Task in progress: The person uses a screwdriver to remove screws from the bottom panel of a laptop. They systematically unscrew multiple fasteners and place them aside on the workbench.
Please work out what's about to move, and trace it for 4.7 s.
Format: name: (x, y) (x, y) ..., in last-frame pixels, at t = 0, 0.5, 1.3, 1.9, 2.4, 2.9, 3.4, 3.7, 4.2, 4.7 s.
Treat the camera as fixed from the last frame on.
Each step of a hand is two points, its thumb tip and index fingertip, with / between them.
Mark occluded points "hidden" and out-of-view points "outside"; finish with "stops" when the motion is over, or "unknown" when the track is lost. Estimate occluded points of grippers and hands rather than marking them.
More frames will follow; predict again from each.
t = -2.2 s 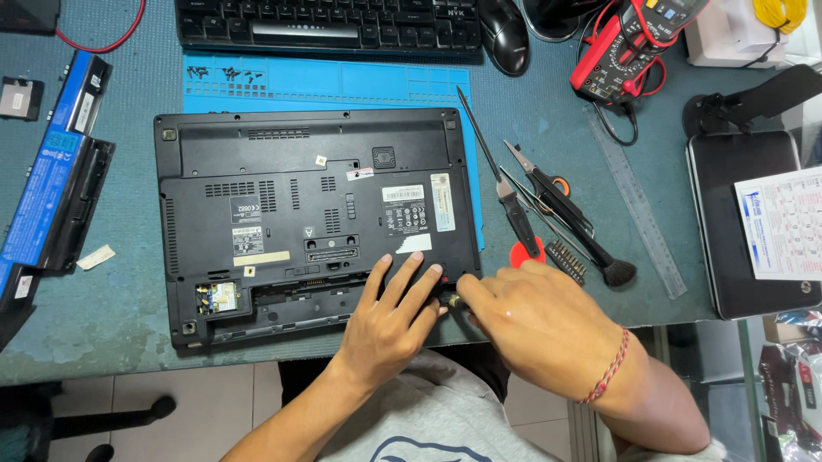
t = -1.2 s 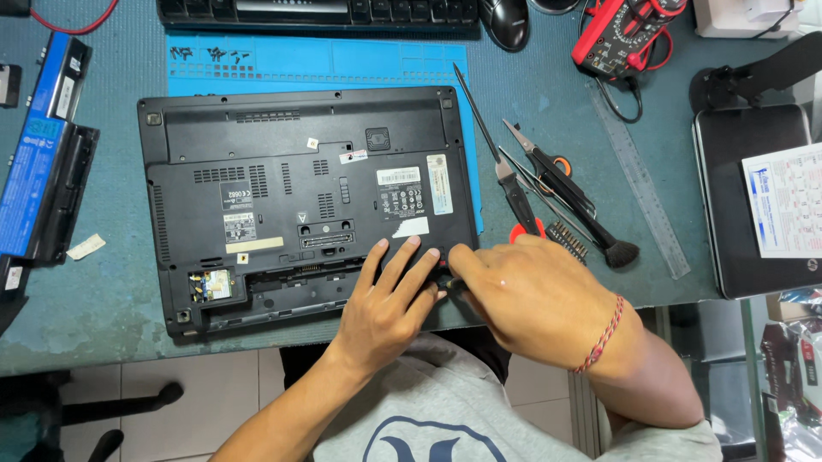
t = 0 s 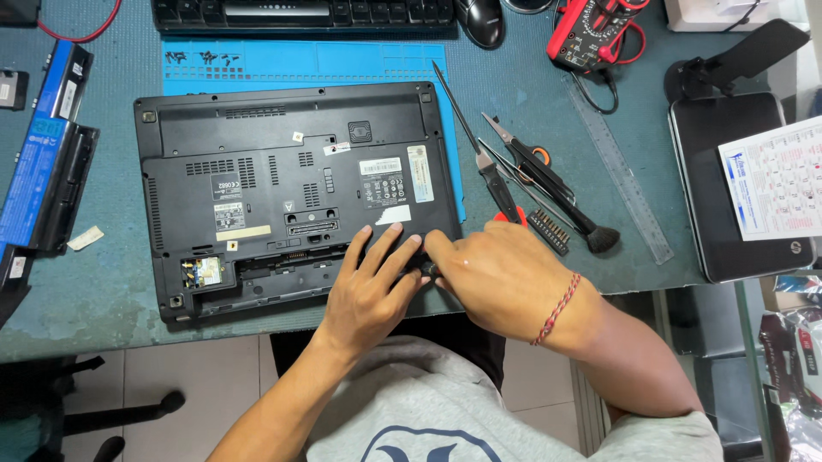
black and red screwdriver: (434, 272) (438, 270) (438, 270) (452, 249) (420, 255) (423, 244) (420, 258) (414, 264) (392, 261) (381, 267)
left hand: (429, 272)/(415, 273) (428, 273)/(415, 274) (427, 273)/(413, 274) (407, 279)/(382, 268) (369, 282)/(369, 279) (340, 268)/(339, 264) (352, 272)/(351, 262) (348, 275)/(345, 263) (346, 287)/(337, 287) (342, 289)/(334, 290)
right hand: (445, 280)/(453, 265) (444, 277)/(460, 261) (444, 278)/(455, 264) (470, 254)/(469, 238) (432, 260)/(433, 245) (447, 238)/(446, 230) (439, 258)/(445, 248) (430, 256)/(433, 259) (401, 263)/(404, 241) (384, 272)/(373, 262)

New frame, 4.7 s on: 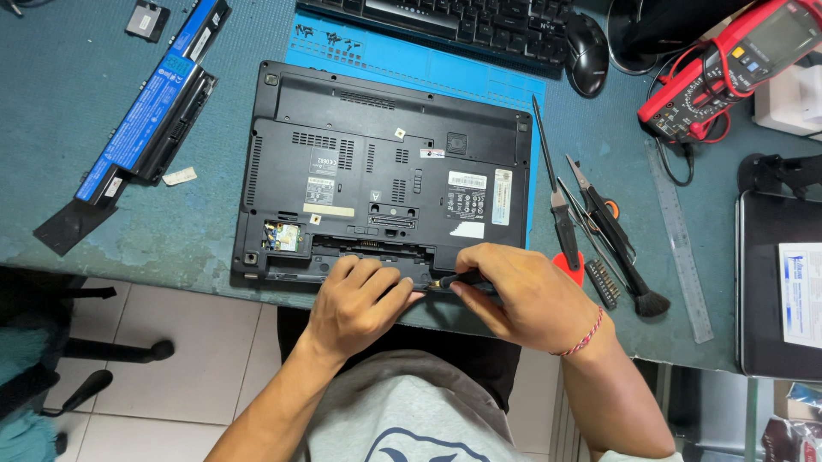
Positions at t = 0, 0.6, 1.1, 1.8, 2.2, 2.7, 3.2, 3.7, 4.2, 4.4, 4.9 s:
black and red screwdriver: (462, 277) (431, 289) (429, 291) (436, 290) (438, 280) (432, 289) (439, 287) (433, 287) (439, 289) (436, 285) (431, 289)
right hand: (462, 283)/(458, 271) (420, 298)/(445, 286) (461, 302)/(455, 301) (437, 297)/(460, 291) (427, 290)/(471, 285) (449, 294)/(457, 298) (458, 285)/(456, 276) (427, 295)/(460, 286) (443, 304)/(459, 283) (428, 296)/(471, 287) (432, 299)/(452, 290)

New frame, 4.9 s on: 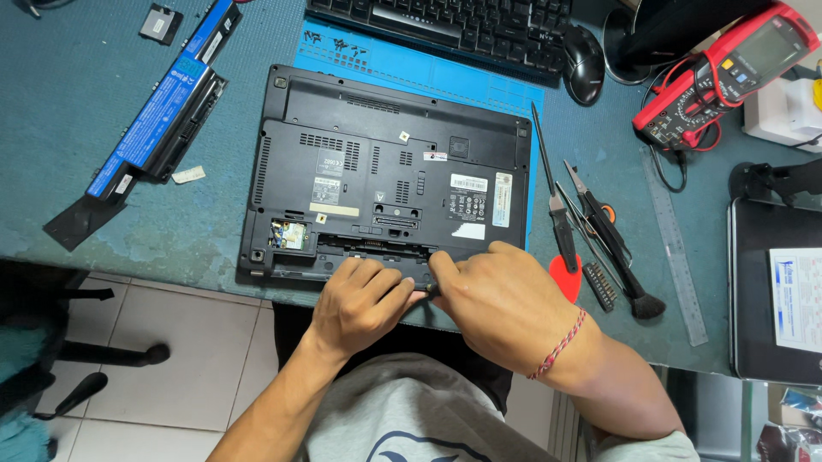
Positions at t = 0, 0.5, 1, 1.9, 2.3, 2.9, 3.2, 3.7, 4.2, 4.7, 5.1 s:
black and red screwdriver: (434, 286) (434, 287) (446, 276) (467, 282) (468, 297) (477, 294) (469, 294) (461, 291) (466, 296) (429, 274) (405, 273)
left hand: (424, 288)/(401, 290) (420, 288)/(409, 286) (427, 294)/(413, 281) (415, 291)/(414, 288) (424, 312)/(419, 309) (404, 300)/(406, 300) (400, 294)/(404, 285) (396, 289)/(401, 282) (398, 297)/(400, 291) (354, 278)/(357, 270) (331, 273)/(335, 266)
right hand: (436, 296)/(455, 287) (443, 296)/(456, 283) (451, 285)/(471, 274) (473, 288)/(471, 276) (477, 301)/(473, 288) (492, 301)/(491, 284) (484, 302)/(487, 289) (480, 298)/(479, 285) (485, 301)/(486, 290) (455, 265)/(446, 265) (429, 274)/(429, 267)

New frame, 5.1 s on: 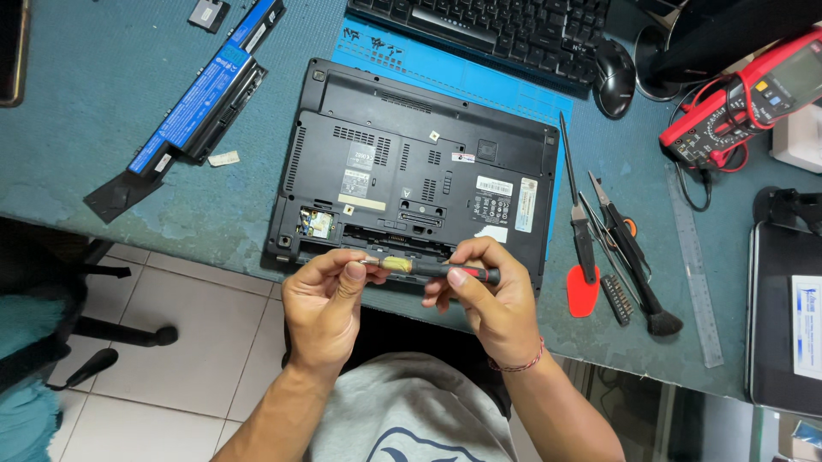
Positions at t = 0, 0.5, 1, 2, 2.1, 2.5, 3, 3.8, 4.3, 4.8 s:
black and red screwdriver: (432, 268) (453, 254) (441, 262) (400, 281) (399, 279) (414, 266) (450, 265) (467, 284) (459, 276) (437, 260)
left hand: (358, 264)/(362, 257) (368, 277)/(374, 241) (392, 275)/(384, 273) (387, 276)/(384, 275) (387, 277)/(384, 274) (386, 276)/(384, 276) (397, 286)/(387, 260) (397, 285)/(400, 281) (389, 285)/(388, 284) (387, 278)/(379, 272)
right hand: (456, 271)/(455, 264) (467, 264)/(484, 242) (447, 267)/(448, 252) (395, 286)/(410, 285) (395, 284)/(411, 281) (410, 267)/(416, 261) (471, 256)/(470, 259) (492, 272)/(492, 274) (471, 279)/(485, 258) (447, 259)/(450, 239)

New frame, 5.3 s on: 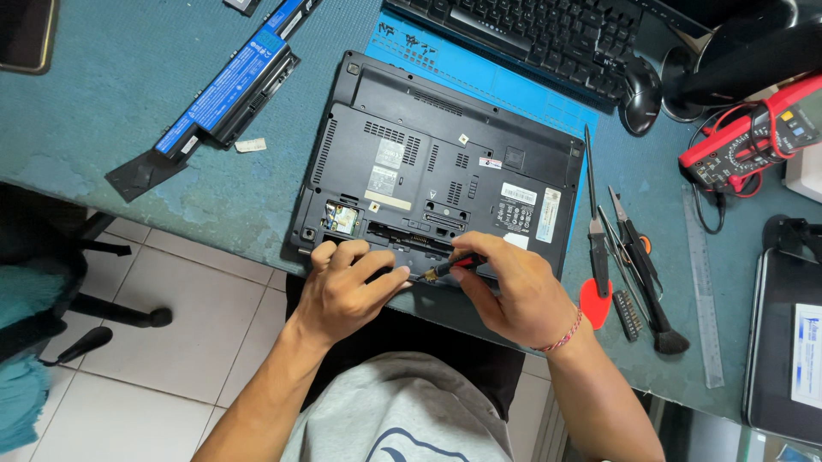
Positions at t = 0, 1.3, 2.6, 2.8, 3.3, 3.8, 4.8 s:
black and red screwdriver: (451, 267) (434, 277) (429, 278) (422, 279) (432, 281) (434, 276) (429, 280)
right hand: (462, 266)/(456, 242) (441, 284)/(455, 284) (426, 280)/(457, 281) (447, 297)/(433, 283) (432, 286)/(464, 280) (420, 283)/(463, 272) (434, 287)/(455, 278)

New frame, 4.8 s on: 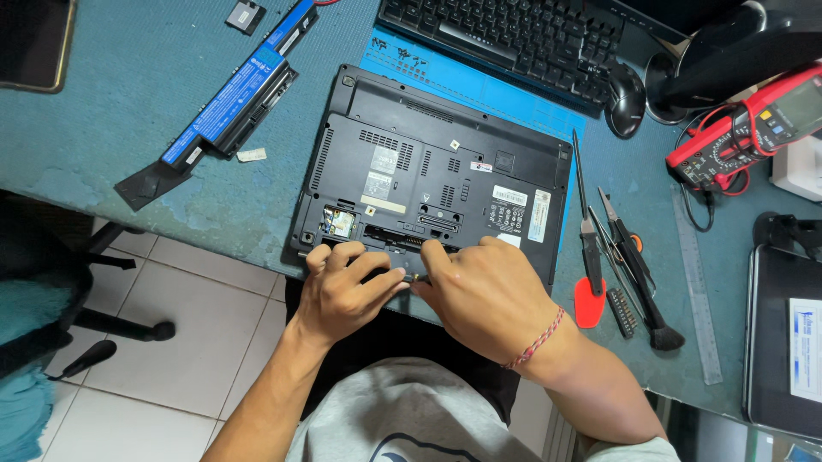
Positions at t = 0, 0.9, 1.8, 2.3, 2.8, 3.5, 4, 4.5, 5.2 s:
black and red screwdriver: (421, 277) (482, 283) (496, 296) (501, 301) (490, 296) (404, 245) (380, 251) (356, 267) (368, 263)
left hand: (404, 273)/(397, 276) (435, 291)/(431, 279) (435, 298)/(431, 292) (438, 300)/(431, 300) (426, 304)/(422, 302) (361, 293)/(330, 263) (357, 267)/(340, 259) stops
right hand: (427, 284)/(446, 275) (491, 282)/(492, 278) (520, 295)/(521, 290) (524, 303)/(527, 296) (513, 283)/(514, 286) (416, 249)/(428, 196) (386, 257)/(380, 220) (356, 270)/(340, 251) (366, 272)/(364, 251)

